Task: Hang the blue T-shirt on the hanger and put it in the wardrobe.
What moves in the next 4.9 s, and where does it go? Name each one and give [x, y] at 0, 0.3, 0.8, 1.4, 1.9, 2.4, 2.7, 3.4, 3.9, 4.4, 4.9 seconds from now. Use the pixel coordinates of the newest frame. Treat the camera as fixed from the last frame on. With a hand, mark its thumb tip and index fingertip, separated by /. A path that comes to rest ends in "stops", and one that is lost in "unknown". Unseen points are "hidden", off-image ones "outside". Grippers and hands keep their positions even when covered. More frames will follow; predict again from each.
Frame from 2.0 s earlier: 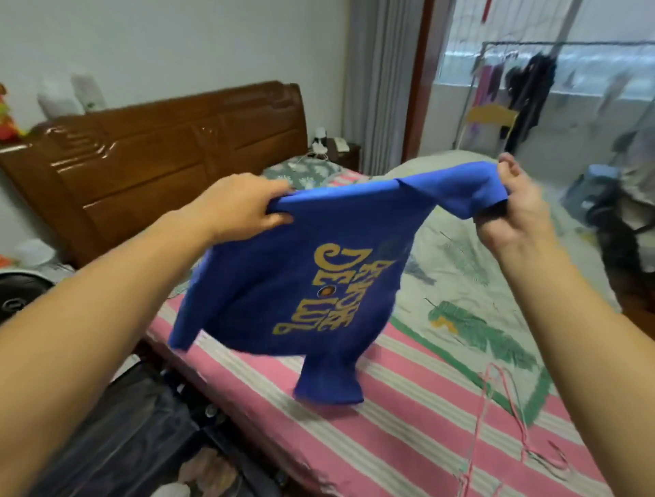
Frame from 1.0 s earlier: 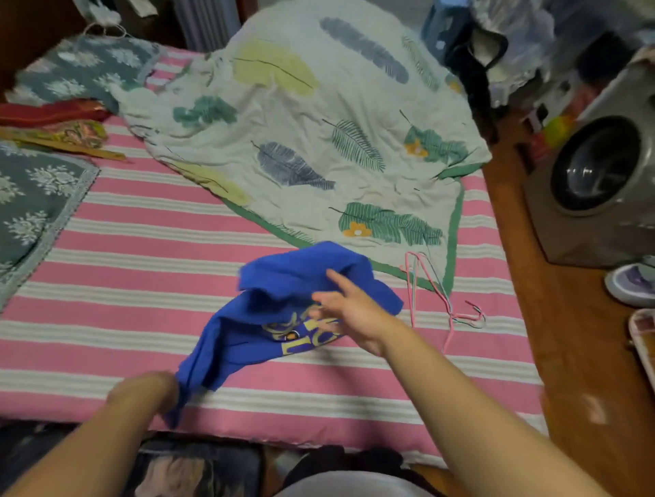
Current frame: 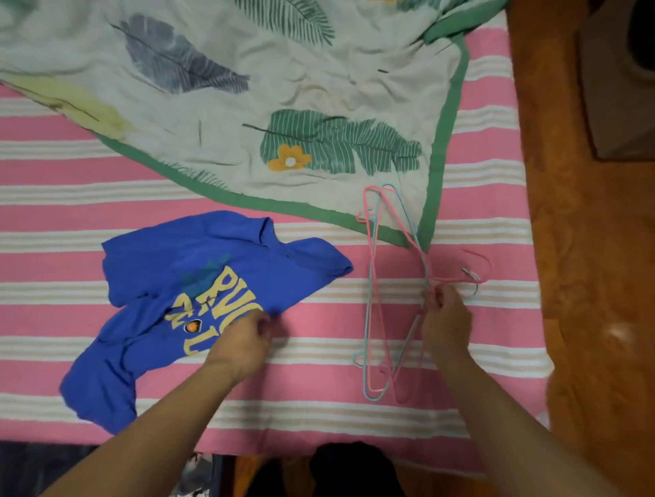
royal blue T-shirt with yellow lettering: [194, 292] [193, 268] [203, 296] [41, 414] hidden hidden hidden hidden hidden outside outside
pink hanger: [402, 287] [395, 281] [359, 266] outside hidden hidden hidden hidden hidden hidden hidden
left hand: [264, 329]/[268, 326] [262, 231]/[241, 222] [187, 295]/[173, 304] outside unknown
right hand: [431, 296]/[427, 297] [416, 287]/[407, 277] [385, 263]/[375, 256] unknown

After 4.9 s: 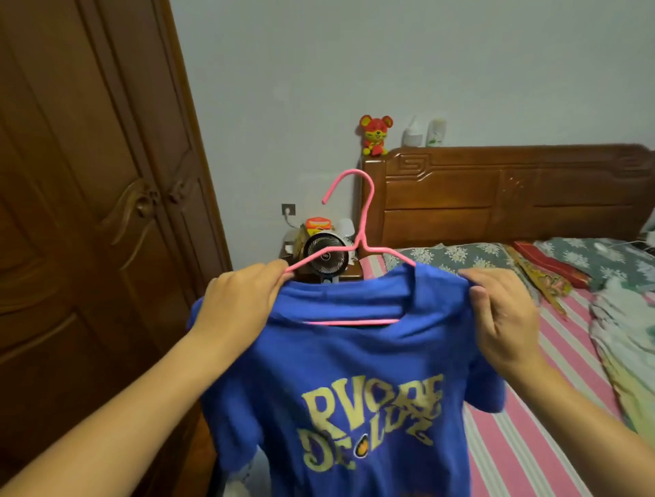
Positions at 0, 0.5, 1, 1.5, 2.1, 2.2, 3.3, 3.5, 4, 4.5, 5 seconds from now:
royal blue T-shirt with yellow lettering: [353, 400] [278, 376] [224, 418] outside outside outside outside outside hidden hidden hidden
pink hanger: [356, 279] [254, 294] [101, 349] outside hidden hidden hidden hidden hidden hidden hidden
left hand: [289, 273]/[279, 283] [176, 284]/[169, 289] outside outside unknown
right hand: [477, 277]/[464, 271] [345, 317]/[349, 315] [253, 347]/[210, 333] [76, 354]/outside outside outside outside unknown

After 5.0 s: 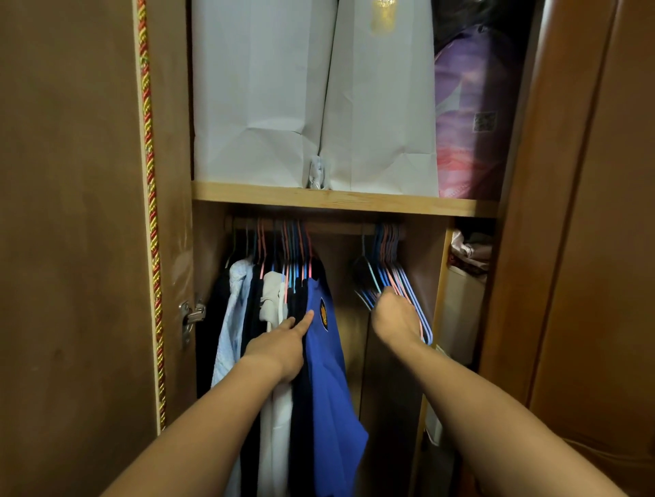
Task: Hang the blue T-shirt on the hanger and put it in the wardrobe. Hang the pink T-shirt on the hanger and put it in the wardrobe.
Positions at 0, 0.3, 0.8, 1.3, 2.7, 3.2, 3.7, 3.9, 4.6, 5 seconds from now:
mint green hanger: [368, 282] [359, 282] outside hidden hidden hidden hidden hidden hidden hidden
left hand: [281, 354]/[312, 308] [281, 351]/[308, 306] outside/[429, 496] unknown
right hand: [386, 303]/[386, 298] [379, 296]/[383, 305] outside unknown

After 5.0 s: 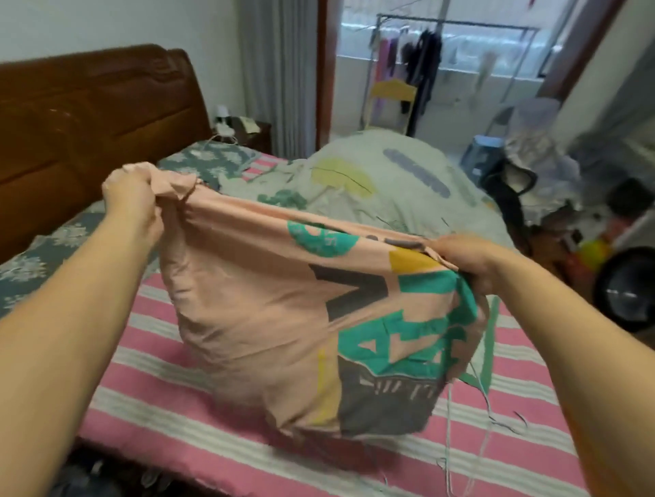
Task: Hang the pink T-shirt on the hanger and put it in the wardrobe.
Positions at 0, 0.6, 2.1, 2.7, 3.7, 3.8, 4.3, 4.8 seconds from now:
mint green hanger: [377, 466] [377, 466] [290, 396] [364, 284] [489, 346] [494, 348] [503, 354] [480, 319]
pink T-shirt with graphic print: [317, 323] [346, 438] [311, 466] [343, 409] [295, 430] [301, 431] [324, 428] [344, 395]
left hand: [150, 184]/[149, 176] [287, 442]/[284, 446] [269, 483]/[277, 487] [314, 349]/[316, 346] [267, 330]/[278, 332] [272, 335]/[281, 336] [309, 310]/[299, 322] [371, 284]/[330, 217]
right hand: [410, 247]/[409, 260] [479, 455]/[467, 452] [316, 401]/[321, 405] [376, 275]/[371, 275] [464, 296]/[472, 308] [470, 293]/[474, 304] [485, 306]/[477, 312] [479, 251]/[476, 269]

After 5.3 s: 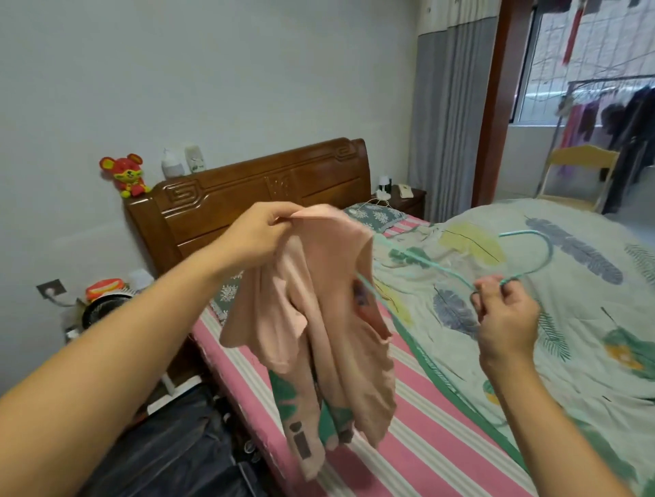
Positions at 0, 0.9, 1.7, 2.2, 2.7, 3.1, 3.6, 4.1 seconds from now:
mint green hanger: [445, 302] [386, 323] [165, 297] outside outside outside outside hidden
pink T-shirt with graphic print: [317, 328] [317, 399] [110, 435] outside outside outside outside hidden
left hand: [288, 226]/[313, 226] [317, 282]/[315, 286] [94, 303]/[112, 300] outside outside outside unknown
right hand: [480, 280]/[472, 288] [397, 280]/[398, 298] [190, 384]/[199, 353] [129, 356]/[118, 362] outside/[18, 351] outside outside unknown

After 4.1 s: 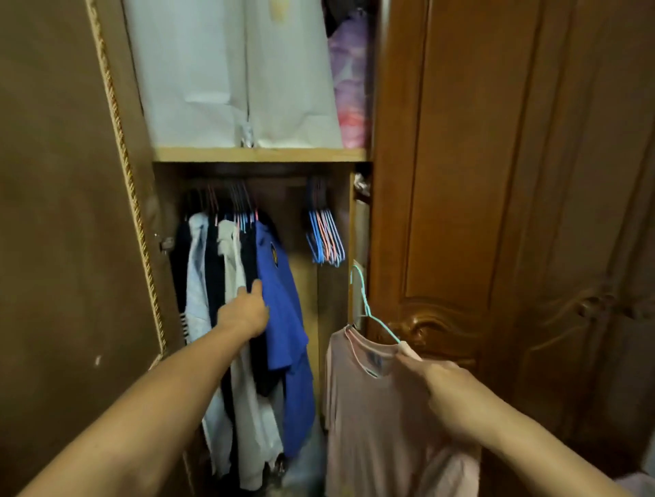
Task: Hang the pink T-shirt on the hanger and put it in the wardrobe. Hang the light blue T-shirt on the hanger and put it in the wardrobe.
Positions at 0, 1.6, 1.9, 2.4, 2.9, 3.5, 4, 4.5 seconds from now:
mint green hanger: [365, 333] [271, 215] [259, 218] hidden hidden hidden hidden hidden
pink T-shirt with graphic print: [389, 430] [292, 299] [281, 306] [307, 343] hidden hidden hidden hidden
left hand: [265, 304]/[256, 283] [261, 254]/[251, 246] [253, 253]/[253, 246] [410, 462]/[415, 469] outside outside outside unknown
right hand: [440, 385]/[384, 341] [279, 254]/[274, 235] [260, 272]/[252, 246] outside outside outside outside unknown

